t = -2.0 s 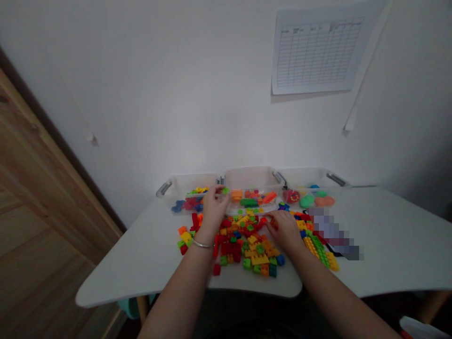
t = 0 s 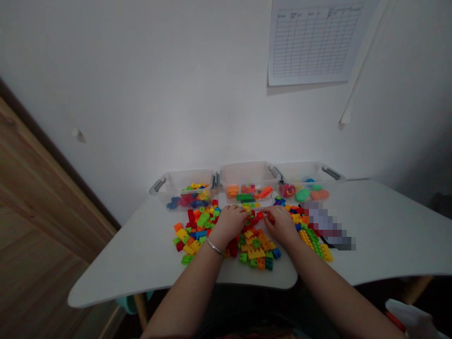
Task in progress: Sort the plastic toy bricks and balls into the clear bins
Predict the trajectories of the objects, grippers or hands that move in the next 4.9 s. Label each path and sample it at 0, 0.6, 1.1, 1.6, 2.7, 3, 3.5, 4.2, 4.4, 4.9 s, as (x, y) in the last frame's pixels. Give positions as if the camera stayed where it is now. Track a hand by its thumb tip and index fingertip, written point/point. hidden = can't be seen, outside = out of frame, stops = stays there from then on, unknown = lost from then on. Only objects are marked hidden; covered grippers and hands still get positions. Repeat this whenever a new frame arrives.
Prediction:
small lime green brick: hidden hidden hidden hidden hidden hidden hidden (247, 215) (246, 213) (216, 179)
left hand: (245, 220)/(250, 217) (248, 215)/(252, 212) (238, 211)/(242, 208) (207, 182)/(203, 179) (200, 181)/(202, 179) (219, 186)/(224, 183) (242, 216)/(243, 215) (244, 218)/(245, 215) (245, 216)/(245, 213) (219, 182)/(218, 177)

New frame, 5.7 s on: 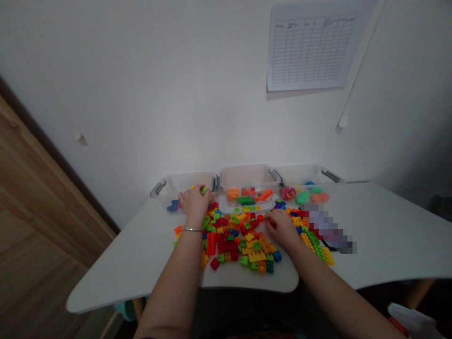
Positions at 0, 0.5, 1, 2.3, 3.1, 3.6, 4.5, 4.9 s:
small lime green brick: hidden hidden hidden (239, 213) (193, 188) hidden hidden hidden
left hand: (208, 190)/(204, 188) (216, 193)/(211, 180) (234, 219)/(237, 218) (237, 219)/(242, 219) (197, 185)/(195, 181) (202, 190)/(202, 195) (209, 221)/(200, 220) (210, 219)/(205, 214)

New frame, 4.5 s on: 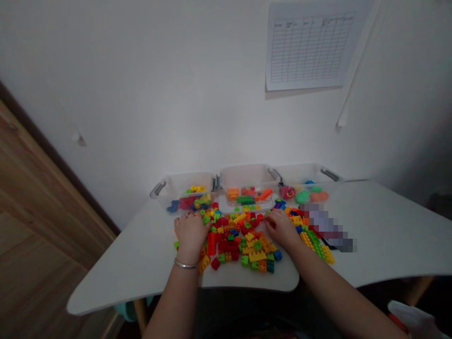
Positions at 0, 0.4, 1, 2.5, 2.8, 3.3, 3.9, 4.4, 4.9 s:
large lime green brick: (206, 219) (209, 216) (241, 218) (260, 185) (257, 190) stops
orange-red brick: (259, 218) (259, 218) (259, 218) (259, 218) (259, 218) (259, 218) (263, 218) (271, 202) (259, 170)
left hand: (209, 221)/(200, 220) (210, 219)/(205, 214) (238, 225)/(238, 211) (236, 227)/(238, 222) (236, 226)/(238, 223) (238, 229)/(240, 226) (238, 228)/(240, 228) stops
right hand: (268, 221)/(263, 221) (268, 221)/(264, 222) (251, 219)/(247, 207) (258, 178)/(257, 175) (264, 180)/(262, 177) (264, 221)/(256, 212) (264, 219)/(258, 213) (271, 204)/(268, 199) (257, 170)/(260, 169)

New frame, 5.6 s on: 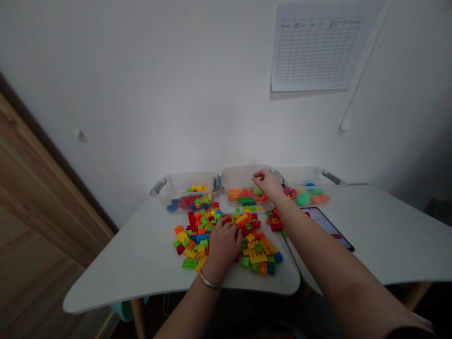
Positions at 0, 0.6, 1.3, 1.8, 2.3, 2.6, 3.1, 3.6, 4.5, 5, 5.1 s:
small red brick: (256, 225) (256, 225) (258, 223) (261, 217) (255, 216) (238, 211) (198, 188) hidden hidden hidden hidden
left hand: (240, 230)/(241, 233) (240, 230)/(241, 234) (240, 230)/(241, 234) (242, 229)/(241, 230) (255, 222)/(255, 221) (243, 211)/(244, 209) (200, 188)/(198, 187) (201, 189)/(200, 192) (235, 210)/(239, 209) stops
right hand: (254, 178)/(254, 177) (263, 215)/(259, 216) (260, 225)/(259, 221) (264, 220)/(261, 215) (259, 224)/(253, 219) (261, 221)/(257, 215) (261, 223)/(256, 217) (262, 223)/(256, 217) stops

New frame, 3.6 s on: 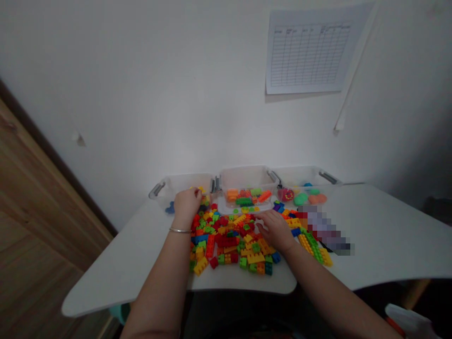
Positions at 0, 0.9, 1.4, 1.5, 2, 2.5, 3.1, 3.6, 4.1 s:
small lime green brick: (236, 210) hidden hidden hidden hidden hidden (235, 207) (219, 189) (190, 193)
left hand: (199, 191)/(198, 193) (233, 211)/(236, 210) (235, 212)/(239, 210) (235, 212)/(239, 211) (235, 211)/(236, 211) (234, 208)/(233, 209) (235, 212)/(235, 211) (218, 190)/(218, 188) (195, 191)/(194, 190)

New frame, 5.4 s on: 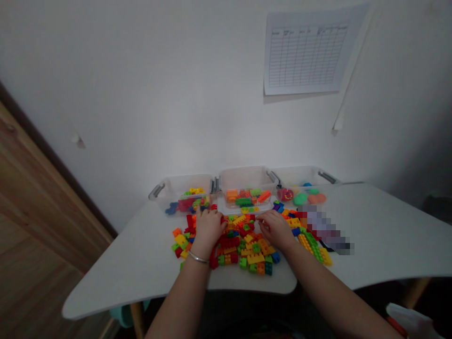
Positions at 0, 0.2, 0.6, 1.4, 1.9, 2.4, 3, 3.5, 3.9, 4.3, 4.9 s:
red and green brick piece: hidden hidden hidden hidden (229, 226) (229, 222) (247, 186) (253, 171) hidden hidden hidden
left hand: (226, 222)/(223, 219) (226, 222)/(224, 219) (230, 220)/(237, 217) (229, 226)/(229, 215) (233, 233)/(225, 217) (231, 233)/(221, 218) (233, 227)/(228, 215) (231, 228)/(231, 223) stops
right hand: (262, 222)/(256, 221) (262, 222)/(256, 221) (262, 222)/(256, 221) (261, 223)/(256, 222) (250, 221)/(247, 218) (228, 225)/(223, 217) (244, 190)/(244, 183) (251, 173)/(253, 169) (250, 177)/(251, 174) (257, 172)/(257, 165) (250, 212)/(246, 207)

